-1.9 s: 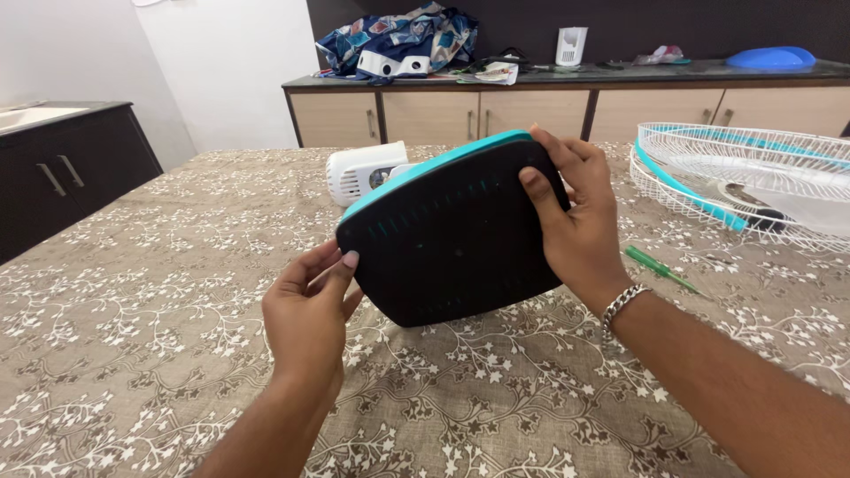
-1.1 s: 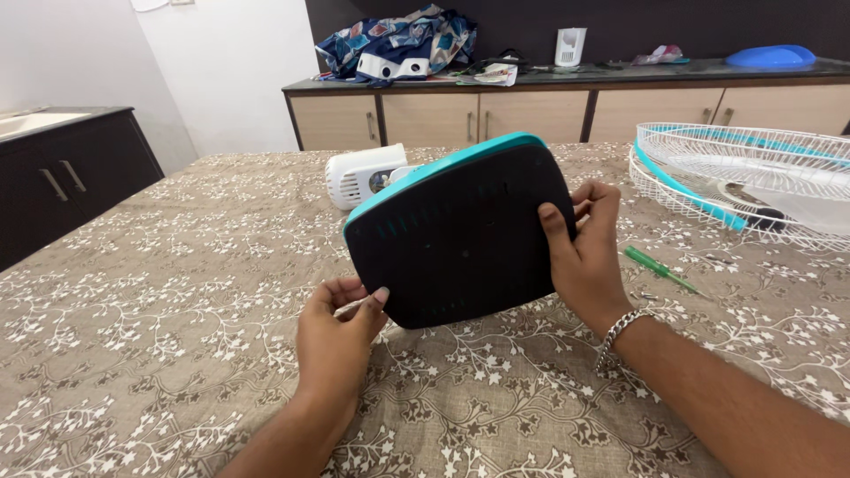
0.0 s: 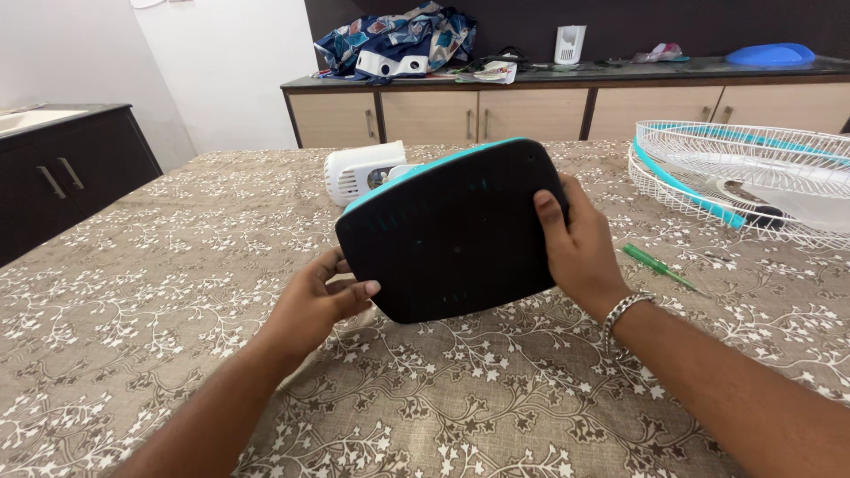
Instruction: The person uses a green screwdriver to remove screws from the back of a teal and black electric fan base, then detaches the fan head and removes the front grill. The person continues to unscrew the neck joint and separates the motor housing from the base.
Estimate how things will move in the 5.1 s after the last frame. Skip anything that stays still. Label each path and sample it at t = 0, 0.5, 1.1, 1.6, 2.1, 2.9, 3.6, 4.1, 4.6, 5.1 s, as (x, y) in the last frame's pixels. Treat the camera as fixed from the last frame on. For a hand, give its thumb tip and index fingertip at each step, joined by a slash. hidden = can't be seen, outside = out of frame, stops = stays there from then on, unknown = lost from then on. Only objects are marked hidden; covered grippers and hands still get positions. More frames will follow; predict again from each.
teal and black fan base with white motor: (450, 232) (445, 235) (451, 236) (467, 212) (446, 228) (440, 235) (451, 238) (463, 239) stops
left hand: (378, 286)/(371, 258) (375, 233)/(363, 215) (373, 210)/(371, 203) (383, 172)/(385, 187) (362, 188)/(364, 208) (381, 238)/(353, 218) (500, 244)/(476, 129) (507, 251)/(493, 161) (513, 255)/(502, 165) (513, 254)/(503, 162)
right hand: (540, 195)/(535, 189) (529, 208)/(530, 188) (521, 231)/(561, 175) (593, 201)/(543, 219) (540, 212)/(527, 198) (527, 178)/(522, 195) (551, 165)/(542, 185) (575, 203)/(577, 207) (627, 301)/(632, 295) (602, 250)/(614, 257)

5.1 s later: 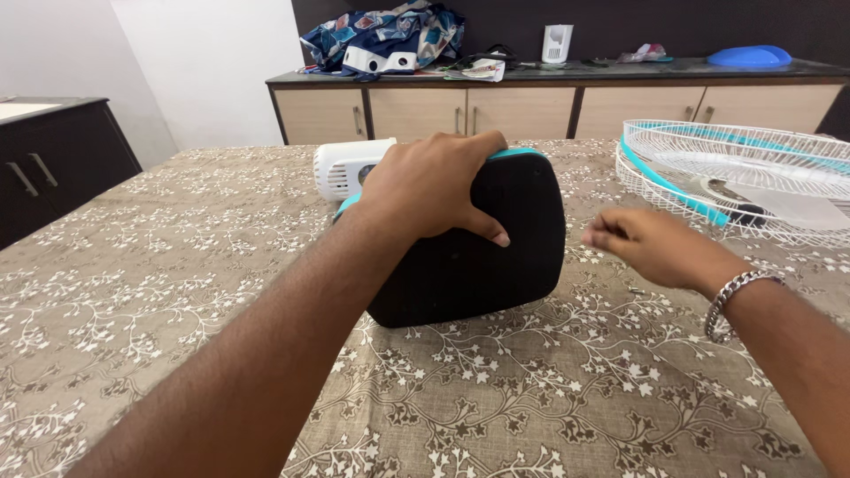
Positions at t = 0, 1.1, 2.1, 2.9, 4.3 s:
green screwdriver: hidden hidden (640, 260) (651, 181) (592, 207)
left hand: (500, 250)/(491, 157) (502, 256)/(494, 161) (536, 192)/(528, 151) (549, 187)/(540, 165) (533, 178)/(526, 167)
right hand: (588, 246)/(600, 253) (547, 183)/(543, 185) (627, 271)/(635, 261) (600, 187)/(622, 166) (570, 236)/(568, 180)

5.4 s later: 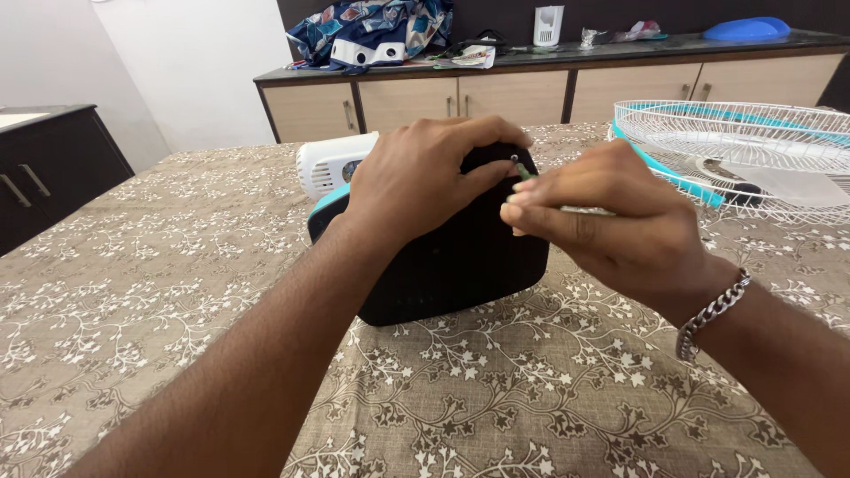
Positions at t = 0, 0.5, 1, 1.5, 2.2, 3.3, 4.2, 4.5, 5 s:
green screwdriver: (527, 177) (531, 184) (530, 182) (530, 181) (524, 172) (545, 192) (534, 176) (530, 178) (526, 177)
right hand: (520, 235)/(506, 225) (529, 240)/(513, 227) (536, 242)/(523, 238) (531, 246)/(531, 230) (542, 238)/(528, 219) (563, 211)/(538, 214) (552, 216)/(532, 193) (548, 220)/(548, 203) (524, 231)/(521, 213)

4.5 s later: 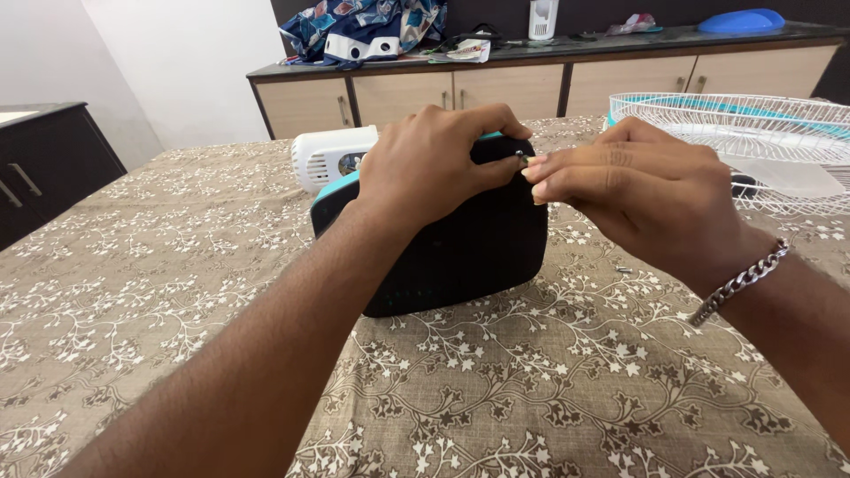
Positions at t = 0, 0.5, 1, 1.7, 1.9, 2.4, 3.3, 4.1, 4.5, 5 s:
green screwdriver: (529, 166) (525, 165) (524, 166) (529, 161) (529, 166) (528, 167) (530, 174) (544, 174) (534, 165) (532, 163)
right hand: (547, 208)/(547, 191) (523, 220)/(520, 202) (531, 220)/(525, 221) (537, 196)/(526, 181) (530, 207)/(518, 207) (526, 223)/(505, 218) (526, 227)/(533, 217) (549, 210)/(537, 190) (549, 213)/(534, 221) (544, 208)/(522, 202)

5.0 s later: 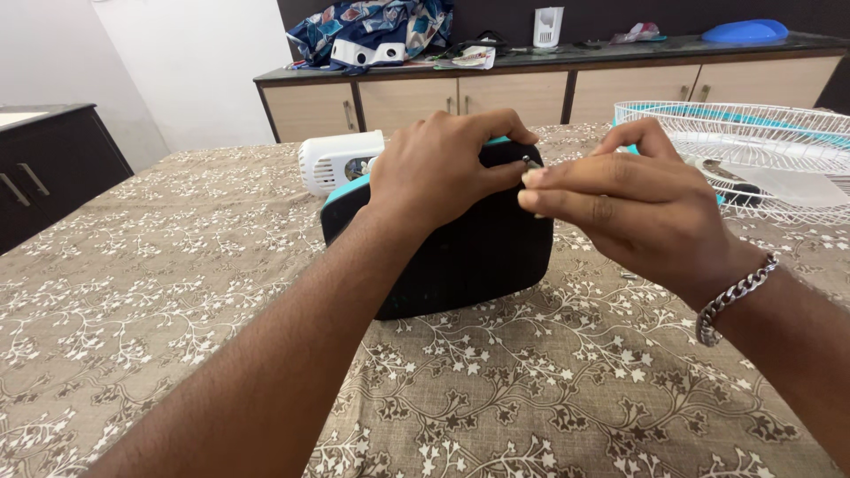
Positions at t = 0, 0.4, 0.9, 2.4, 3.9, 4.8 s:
teal and black fan base with white motor: (442, 230) (443, 229) (442, 228) (430, 218) (437, 222) (440, 211)
green screwdriver: (535, 170) (546, 187) (619, 129) (632, 250) (514, 159) (363, 217)
small silver screw: (526, 158) (528, 160) (504, 139) stops
small silver screw: (629, 275) (629, 275) (629, 275) (607, 269) (452, 188) (328, 229)
left hand: (534, 175)/(522, 139) (529, 177)/(524, 140) (537, 174)/(523, 139) (343, 249)/(316, 210) (330, 237)/(332, 202) (328, 243)/(329, 203)
right hand: (547, 214)/(525, 209) (531, 237)/(553, 214) (603, 119)/(606, 103) (607, 266)/(617, 266) (473, 184)/(472, 183) (322, 229)/(327, 231)

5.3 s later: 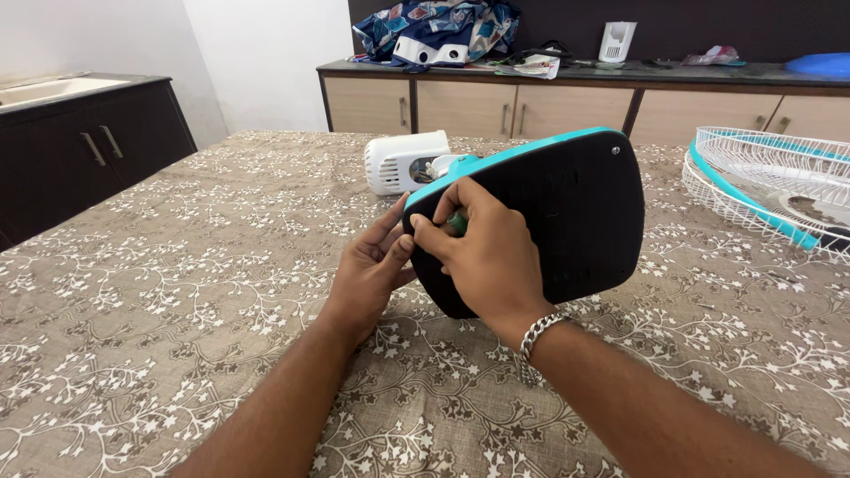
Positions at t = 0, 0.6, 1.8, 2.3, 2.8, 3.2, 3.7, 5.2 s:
green screwdriver: (457, 223) (480, 238) (444, 266) (418, 271) (415, 270) (414, 269) (411, 268) hidden
left hand: (409, 237)/(409, 198) (412, 228)/(402, 205) (407, 230)/(407, 211) (407, 230)/(415, 220) (415, 232)/(415, 216) (399, 227)/(411, 216) (410, 235)/(411, 217) (403, 234)/(400, 210)
right hand: (413, 220)/(441, 234) (489, 181)/(471, 177) (436, 270)/(427, 251) (416, 264)/(387, 234) (392, 288)/(360, 290) (375, 306)/(355, 304) (390, 297)/(379, 297) (420, 293)/(397, 282)

